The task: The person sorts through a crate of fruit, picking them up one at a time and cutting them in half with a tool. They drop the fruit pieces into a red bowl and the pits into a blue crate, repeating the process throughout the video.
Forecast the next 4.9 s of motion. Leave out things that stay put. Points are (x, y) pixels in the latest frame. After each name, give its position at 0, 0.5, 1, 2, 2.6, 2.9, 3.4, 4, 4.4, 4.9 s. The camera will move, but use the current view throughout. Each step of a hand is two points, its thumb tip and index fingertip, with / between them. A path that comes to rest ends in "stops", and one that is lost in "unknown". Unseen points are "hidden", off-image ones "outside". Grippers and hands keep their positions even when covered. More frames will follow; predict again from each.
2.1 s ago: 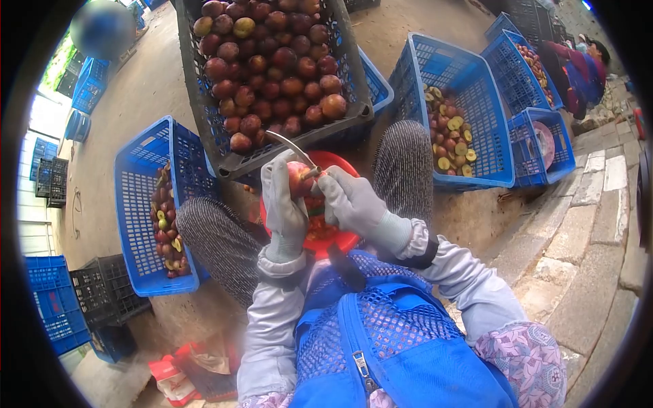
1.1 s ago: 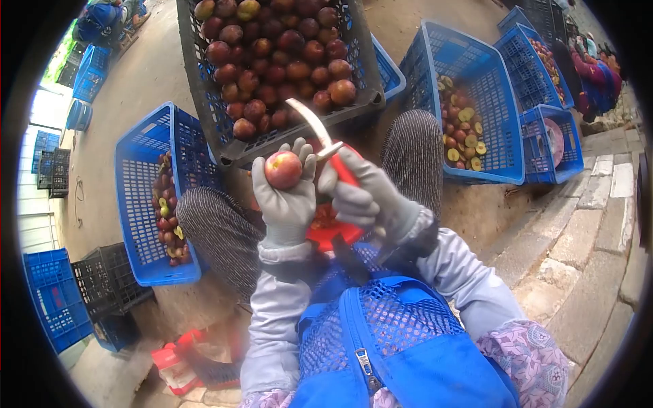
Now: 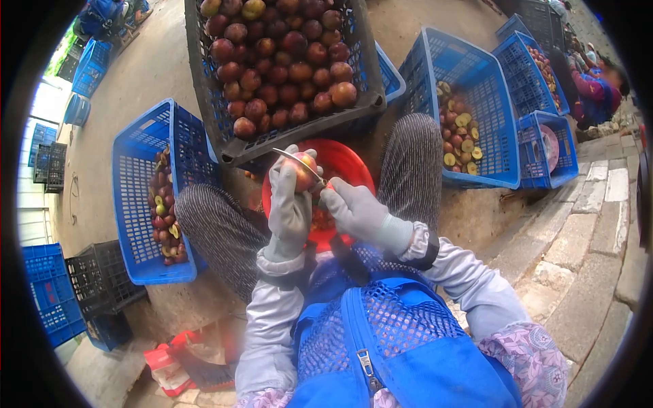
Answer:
curved knife with red handle: (319, 182) (323, 183) (331, 185) (329, 195) (342, 191) (323, 91) (299, 98) stops
red-orange plum: (300, 171) (307, 172) (310, 181) (291, 191) (279, 187) (247, 172) (265, 172) (274, 164) (276, 169) (289, 187)
left hand: (276, 173)/(295, 151) (299, 166)/(314, 156) (318, 176)/(320, 167) (309, 204)/(289, 171) (290, 197)/(268, 168) (224, 157)/(252, 147) (252, 155)/(264, 143) (287, 168)/(278, 159) (296, 180)/(286, 158) (284, 158)/(306, 174)
right hand: (322, 195)/(327, 201) (329, 195)/(328, 204) (335, 197)/(332, 203) (336, 201)/(343, 199) (348, 195)/(359, 191) (322, 103)/(334, 108) (253, 144)/(263, 150) (259, 156)/(270, 161) (257, 158)/(269, 158) (253, 161)/(261, 158)

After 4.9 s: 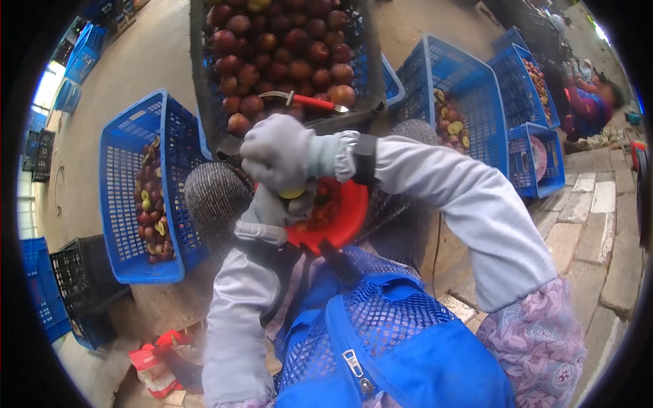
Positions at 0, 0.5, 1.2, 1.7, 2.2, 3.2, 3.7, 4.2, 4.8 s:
curved knife with red handle: (301, 99) (301, 99) (301, 99) (308, 64) (426, 82) (331, 155) (332, 166) (331, 178) (327, 189)
red-orange plum: (290, 190) (268, 187) hidden hidden hidden hidden hidden hidden hidden
red plum: hidden hidden hidden hidden (280, 62) (306, 167) (307, 173) (302, 177) (309, 179)
left hand: (284, 159)/(306, 177) (245, 159)/(284, 166) (106, 188)/(103, 179) (258, 52)/(256, 47) (290, 63)/(280, 52) (295, 152)/(309, 145) (290, 153)/(310, 142) (286, 171)/(310, 150) (298, 174)/(322, 162)
right hand: (255, 162)/(262, 159) (328, 103)/(301, 123) (413, 71)/(412, 70) (324, 80)/(318, 75) (420, 75)/(406, 80) (326, 169)/(339, 163) (341, 157)/(332, 190) (333, 188)/(337, 185) (326, 202)/(331, 193)

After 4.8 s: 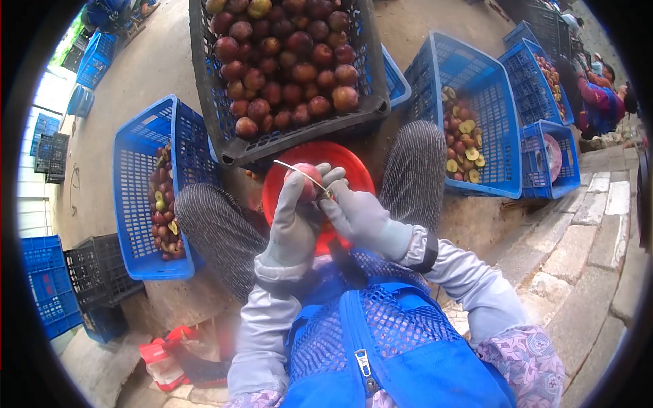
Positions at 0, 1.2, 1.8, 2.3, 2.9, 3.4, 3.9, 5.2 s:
curved knife with red handle: (325, 191) (333, 204) (293, 85) (293, 85) (293, 85) (293, 85) (293, 85) (320, 88)
red plum: (305, 182) (277, 193) (268, 150) (274, 149) (274, 159) (279, 172) (295, 179) hidden
yellow-fleshed plum half: hidden hidden hidden hidden hidden (380, 133) (190, 116) hidden
left hand: (293, 176)/(319, 164) (284, 204)/(267, 173) (253, 135)/(255, 134) (271, 141)/(266, 137) (292, 147)/(288, 142) (268, 141)/(296, 157) (299, 170)/(309, 159) (235, 49)/(233, 39)
right hand: (324, 203)/(330, 195) (337, 211)/(348, 207) (253, 119)/(266, 127) (262, 120)/(274, 130) (255, 151)/(264, 149) (375, 91)/(361, 120) (206, 80)/(204, 83) (341, 90)/(339, 85)

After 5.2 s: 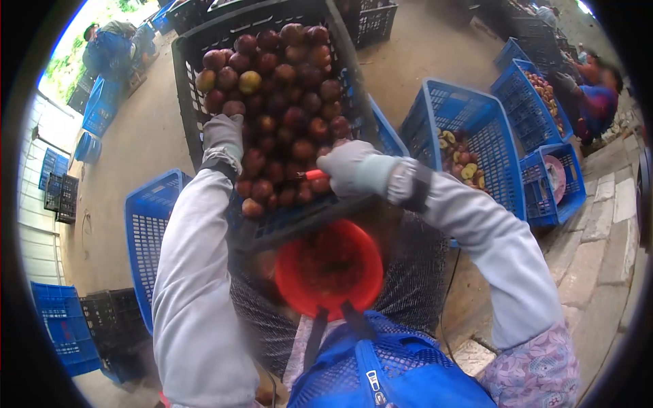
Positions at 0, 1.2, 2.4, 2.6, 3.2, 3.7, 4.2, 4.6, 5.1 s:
curved knife with red handle: (318, 174) (338, 257) (336, 268) (334, 266) (353, 261) (340, 277) (339, 282) stops
dark purple plum: (232, 111) (308, 273) (324, 283) (322, 280) (312, 274) (316, 284) (315, 283) (322, 284) (325, 283)
left hand: (231, 130)/(228, 119) (276, 267)/(314, 239) (310, 271)/(313, 260) (307, 268)/(310, 256) (281, 270)/(317, 254) (288, 280)/(319, 258) (290, 279)/(320, 258) (305, 283)/(332, 265) (321, 288)/(338, 268)
right hand: (338, 181)/(335, 173) (348, 285)/(352, 278) (338, 288)/(342, 289) (335, 283)/(337, 288) (369, 273)/(351, 296) (347, 299)/(354, 297) (345, 304)/(355, 297) (346, 307)/(349, 297) (345, 301)/(347, 297)

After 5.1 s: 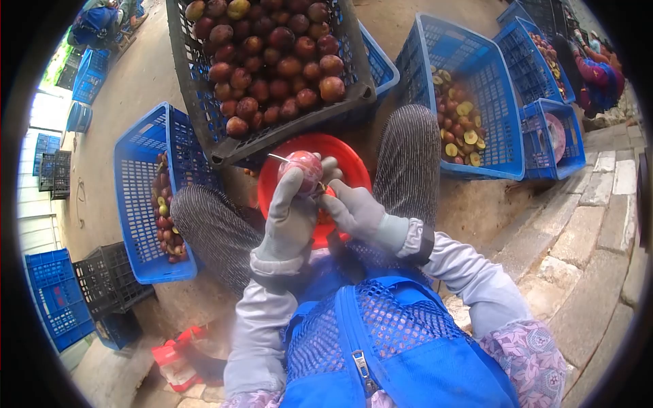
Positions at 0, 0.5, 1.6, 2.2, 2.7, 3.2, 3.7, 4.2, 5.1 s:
curved knife with red handle: (321, 187) (323, 189) (322, 184) (297, 127) (277, 81) stops
dark purple plum: (301, 172) (295, 175) (269, 177) (223, 144) (237, 141) (233, 119) (238, 121) (247, 136) (126, 235)
left hand: (295, 174)/(317, 160) (296, 178)/(309, 159) (275, 196)/(260, 161) (205, 137)/(232, 125) (233, 128)/(236, 132) (250, 115)/(242, 119) (268, 125)/(253, 109) (243, 108)/(268, 114) (152, 125)/(142, 109)
right hand: (324, 199)/(328, 200) (324, 199)/(325, 198) (321, 193)/(338, 185) (259, 65)/(276, 64) (232, 118)/(243, 122) (228, 109)/(235, 111) (227, 123)/(231, 118) (269, 74)/(259, 86) (341, 58)/(344, 55)

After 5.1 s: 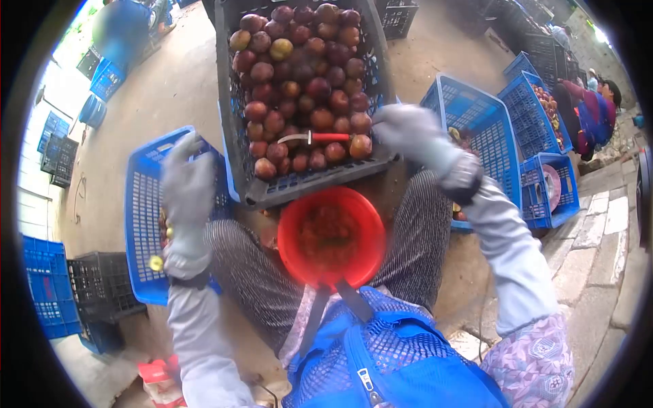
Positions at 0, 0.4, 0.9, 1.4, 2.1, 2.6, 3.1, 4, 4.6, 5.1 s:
curved knife with red handle: (319, 137) (325, 146) (332, 158) (354, 204) (345, 217) (338, 223) (372, 207) (334, 227) (338, 236) (334, 234)
red-purple plum: hidden hidden (264, 80) (304, 220) (323, 225) (324, 232) (327, 230) (298, 229) (311, 232) (312, 229)
left hand: (198, 157)/(188, 137) (324, 96)/(318, 76) (250, 80)/(272, 76) (272, 211)/(309, 194) (299, 213)/(323, 204) (313, 221)/(324, 215) (305, 215)/(333, 208) (286, 237)/(302, 205) (303, 236)/(317, 210) (316, 234)/(322, 211)
right hand: (384, 127)/(385, 123) (322, 155)/(321, 144) (342, 165)/(341, 155) (363, 210)/(353, 217) (347, 230)/(351, 216) (350, 238)/(353, 231) (380, 210)/(366, 223) (339, 236)/(344, 234) (342, 246)/(343, 237) (337, 244)/(340, 237)

